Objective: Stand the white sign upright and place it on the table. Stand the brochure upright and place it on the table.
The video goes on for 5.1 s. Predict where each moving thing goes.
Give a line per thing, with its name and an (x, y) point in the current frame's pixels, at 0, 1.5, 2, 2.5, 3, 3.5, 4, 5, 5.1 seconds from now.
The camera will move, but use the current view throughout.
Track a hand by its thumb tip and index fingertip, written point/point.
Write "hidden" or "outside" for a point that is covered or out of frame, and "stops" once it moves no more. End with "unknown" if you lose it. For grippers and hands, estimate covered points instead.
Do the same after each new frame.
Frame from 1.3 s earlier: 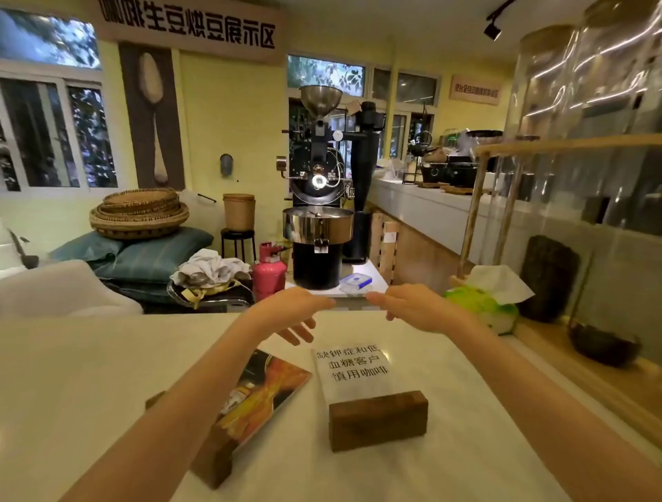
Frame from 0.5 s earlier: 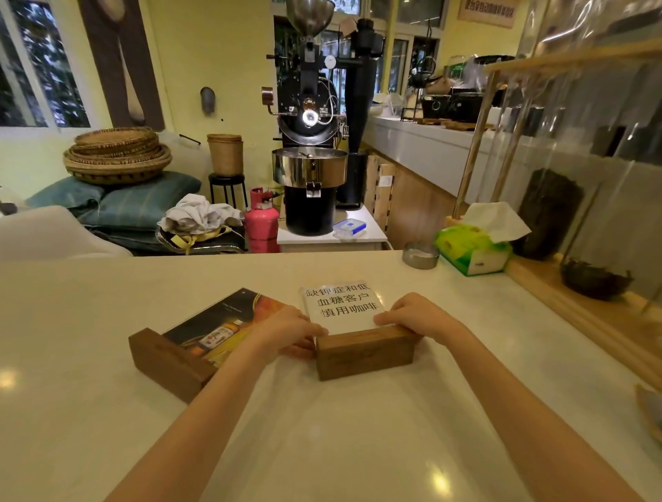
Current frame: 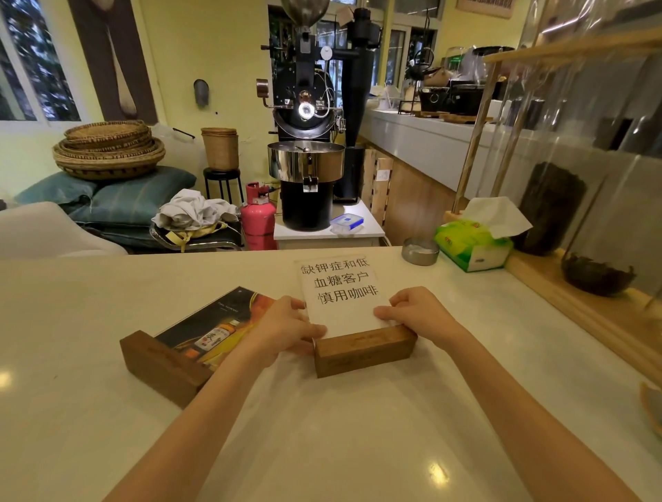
white text sign with wooden base: (350, 311) (372, 297) (368, 299) (368, 299) (368, 299) (368, 299) (368, 299) (381, 296) (391, 295)
black and orange brochure with wooden base: (205, 338) (205, 338) (182, 350) (174, 346) (177, 315) (169, 325) (187, 325) (250, 308) (267, 303)
left hand: (327, 333)/(309, 308) (325, 338)/(324, 320) (191, 310)/(191, 302) (183, 325)/(187, 321) (201, 315)/(200, 287) (212, 320)/(205, 295) (219, 328)/(199, 289) (268, 346)/(222, 270) (282, 339)/(239, 265)
right hand: (372, 307)/(382, 311) (353, 328)/(368, 341) (231, 349)/(236, 354) (231, 353)/(238, 351) (244, 327)/(258, 306) (251, 342)/(262, 316) (292, 349)/(302, 334) (405, 318)/(398, 289) (417, 317)/(408, 288)

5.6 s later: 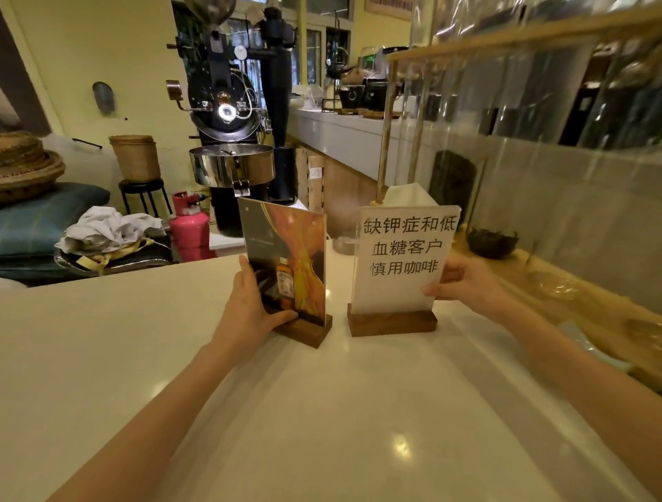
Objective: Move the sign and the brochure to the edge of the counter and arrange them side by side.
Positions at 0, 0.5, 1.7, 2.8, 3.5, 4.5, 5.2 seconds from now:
white text sign with wooden base: (401, 270) (473, 267) (510, 261) stops
black and orange brochure with wooden base: (289, 270) (374, 245) (437, 227) (439, 224) (449, 222) (455, 219) (455, 219)
left hand: (299, 310)/(261, 252) (380, 282)/(340, 226) (433, 260)/(414, 214) (437, 265)/(427, 265) (447, 260)/(438, 261) (465, 275)/(465, 280) (481, 293)/(482, 280)
right hand: (424, 292)/(416, 266) (495, 297)/(496, 272) (529, 285)/(533, 270) (455, 185)/(469, 195) (465, 182)/(472, 193) (487, 183)/(501, 189) (513, 193)/(512, 190)

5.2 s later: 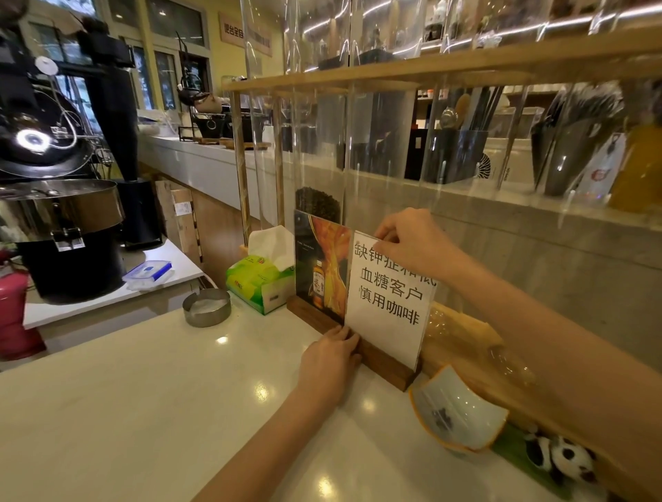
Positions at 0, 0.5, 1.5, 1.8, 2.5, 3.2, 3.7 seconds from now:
left hand: (362, 351)/(362, 332) (361, 350)/(361, 332) (339, 348)/(332, 319) (341, 350)/(333, 318) (328, 333)/(321, 306) (326, 334)/(323, 308) (324, 328)/(324, 309)
right hand: (372, 241)/(372, 236) (373, 242)/(373, 237) (369, 235)/(363, 232) (369, 233)/(364, 233) (329, 225)/(341, 229) (335, 223)/(327, 222) (326, 225)/(325, 220)

